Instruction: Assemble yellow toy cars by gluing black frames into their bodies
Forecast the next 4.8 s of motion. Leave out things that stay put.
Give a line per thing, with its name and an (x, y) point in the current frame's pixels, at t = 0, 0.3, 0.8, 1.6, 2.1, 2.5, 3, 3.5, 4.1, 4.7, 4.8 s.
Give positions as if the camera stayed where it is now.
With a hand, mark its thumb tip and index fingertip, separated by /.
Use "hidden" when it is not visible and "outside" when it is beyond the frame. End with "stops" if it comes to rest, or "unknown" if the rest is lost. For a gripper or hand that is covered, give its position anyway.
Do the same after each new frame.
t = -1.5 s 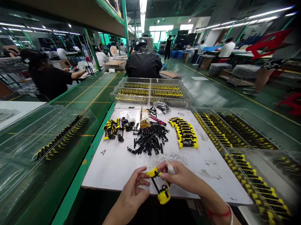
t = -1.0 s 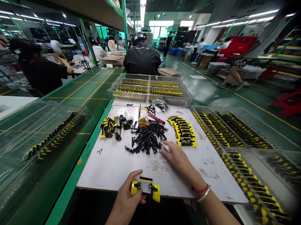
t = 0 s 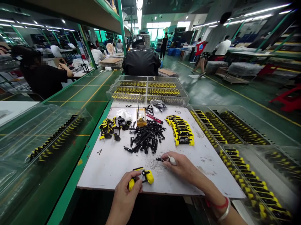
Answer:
yellow toy car body: (142, 178) (149, 173) (148, 174) (145, 171) (145, 171) (145, 172) (145, 171) (148, 171) (144, 172) (148, 173) (149, 173)
white glue bottle: (172, 161) (171, 173) (174, 176) (181, 125) (165, 119) (162, 139) (178, 148) (171, 165) (163, 181) (173, 201) (171, 199)
black plastic frame piece: (160, 159) (156, 172) (157, 172) (167, 124) (156, 115) stops
black plastic frame piece: hidden hidden hidden hidden hidden (156, 144) (163, 149) (156, 172) (150, 172) (151, 183) (150, 183)
left hand: (141, 178)/(142, 172) (150, 175)/(152, 172) (146, 172)/(148, 176) (142, 164)/(145, 169) (143, 167)/(147, 171) (143, 169)/(146, 172) (143, 168)/(147, 168) (145, 172)/(147, 171) (143, 176)/(145, 175) (140, 174)/(141, 163) (140, 175)/(141, 163)
right hand: (165, 162)/(162, 159) (161, 176)/(161, 175) (162, 175)/(160, 172) (169, 126)/(171, 128) (159, 122)/(158, 121) (159, 142)/(158, 139) (168, 150)/(166, 148) (159, 172)/(159, 169) (160, 177)/(156, 179) (162, 183)/(155, 183) (161, 181)/(154, 182)

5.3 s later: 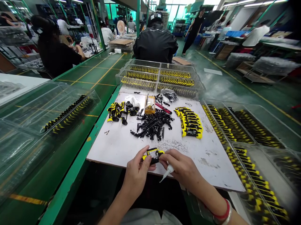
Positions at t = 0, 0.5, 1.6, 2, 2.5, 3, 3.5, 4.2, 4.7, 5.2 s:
yellow toy car body: (153, 156) (153, 157) (157, 155) (157, 154) (161, 154) (162, 162) (158, 163) (150, 147) stops
white glue bottle: (168, 171) (168, 169) (176, 156) (177, 155) (176, 153) (174, 151) (161, 147) (169, 143) (166, 145) (165, 146)
black plastic frame piece: (155, 161) (154, 161) (157, 160) (158, 157) (158, 161) (159, 164) (155, 164) (147, 149) stops
left hand: (150, 156)/(149, 146) (153, 153)/(152, 147) (157, 158)/(152, 146) (150, 155)/(148, 142) (155, 162)/(163, 151) (156, 167)/(161, 158) (154, 174)/(155, 150) (151, 156)/(144, 143) stops
right hand: (166, 162)/(162, 164) (166, 163)/(166, 166) (163, 157)/(163, 152) (165, 154)/(164, 152) (167, 150)/(163, 149) (163, 149)/(166, 157) (157, 147)/(161, 152) (165, 142)/(166, 137) (164, 144)/(163, 142) (163, 144)/(162, 142)

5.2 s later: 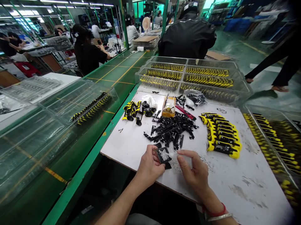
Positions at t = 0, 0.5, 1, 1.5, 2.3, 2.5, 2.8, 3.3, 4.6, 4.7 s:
white glue bottle: (182, 159) (181, 160) (181, 159) (190, 171) (190, 174) (206, 150) (188, 109) (205, 121) (194, 157) (195, 156)
thin metal pick tool: hidden hidden hidden hidden hidden hidden (174, 107) (184, 116) (173, 156) (174, 156)
right hand: (180, 156)/(179, 154) (179, 157)/(178, 154) (179, 157)/(178, 154) (192, 169)/(190, 166) (190, 171)/(189, 168) (207, 147)/(203, 144) (176, 110)/(180, 109) (188, 115)/(190, 115) (180, 150)/(182, 150) (180, 150)/(183, 150)

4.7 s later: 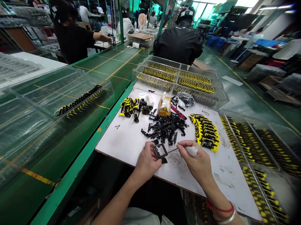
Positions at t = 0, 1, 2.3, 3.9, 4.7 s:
yellow toy car body: (160, 151) (161, 152) (171, 161) (210, 149) (210, 149)
white glue bottle: (191, 151) (175, 114) (194, 170) hidden (183, 162)
black plastic frame piece: (157, 153) (158, 153) (175, 165) hidden hidden
thin metal pick tool: (172, 151) (166, 108) hidden hidden hidden
yellow toy car body: hidden hidden hidden (133, 117) (170, 169)
left hand: (161, 160)/(156, 145) (159, 160)/(157, 146) (170, 165)/(165, 157) (131, 118)/(133, 114) (171, 183)/(169, 166)
right hand: (179, 145)/(180, 145) (168, 115)/(166, 114) (184, 168)/(187, 167) unknown

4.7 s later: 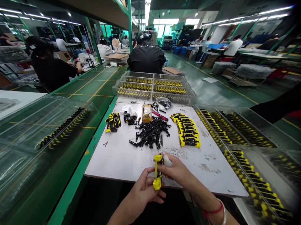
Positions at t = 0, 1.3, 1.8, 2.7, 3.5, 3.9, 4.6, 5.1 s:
white glue bottle: (167, 161) (170, 146) (168, 151) (169, 194) (167, 189) (165, 173) (162, 172) (160, 171)
yellow toy car body: (158, 172) (138, 175) (139, 174) (151, 172) (152, 172) (149, 174) (148, 173) (148, 171)
black plastic frame piece: hidden (161, 147) (159, 152) (153, 179) (153, 177) (151, 176) (150, 175) (150, 174)
left hand: (159, 186)/(157, 170) (139, 175)/(135, 165) (140, 175)/(135, 164) (145, 181)/(143, 163) (148, 186)/(147, 165) (145, 176)/(145, 164) (146, 172)/(149, 165) (148, 170)/(149, 164)
right hand: (156, 166)/(159, 165) (166, 147)/(164, 145) (164, 152)/(162, 152) (163, 179)/(158, 178) (164, 178)/(157, 175) (161, 173)/(159, 175) (161, 173)/(159, 171) (160, 172)/(157, 169)

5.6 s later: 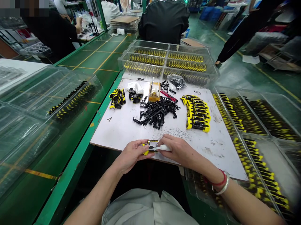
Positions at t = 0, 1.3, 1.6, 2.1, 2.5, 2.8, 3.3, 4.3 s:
white glue bottle: (164, 148) (180, 143) (176, 154) (174, 158) (172, 149) (171, 147) (169, 150) (168, 147)
yellow toy car body: (150, 148) (153, 144) stops
black plastic frame piece: (152, 149) (154, 147) (158, 149) stops
left hand: (152, 146)/(155, 142) (150, 146)/(149, 137) (153, 151)/(152, 138) (155, 153)/(153, 139) (155, 148)/(153, 141) (155, 146)/(154, 141) stops
right hand: (161, 149)/(160, 148) (168, 143)/(167, 144) (169, 151)/(164, 150) (167, 155)/(165, 153) (165, 149)/(164, 150) (165, 148)/(165, 149) (167, 150)/(164, 150) (166, 148)/(165, 148)

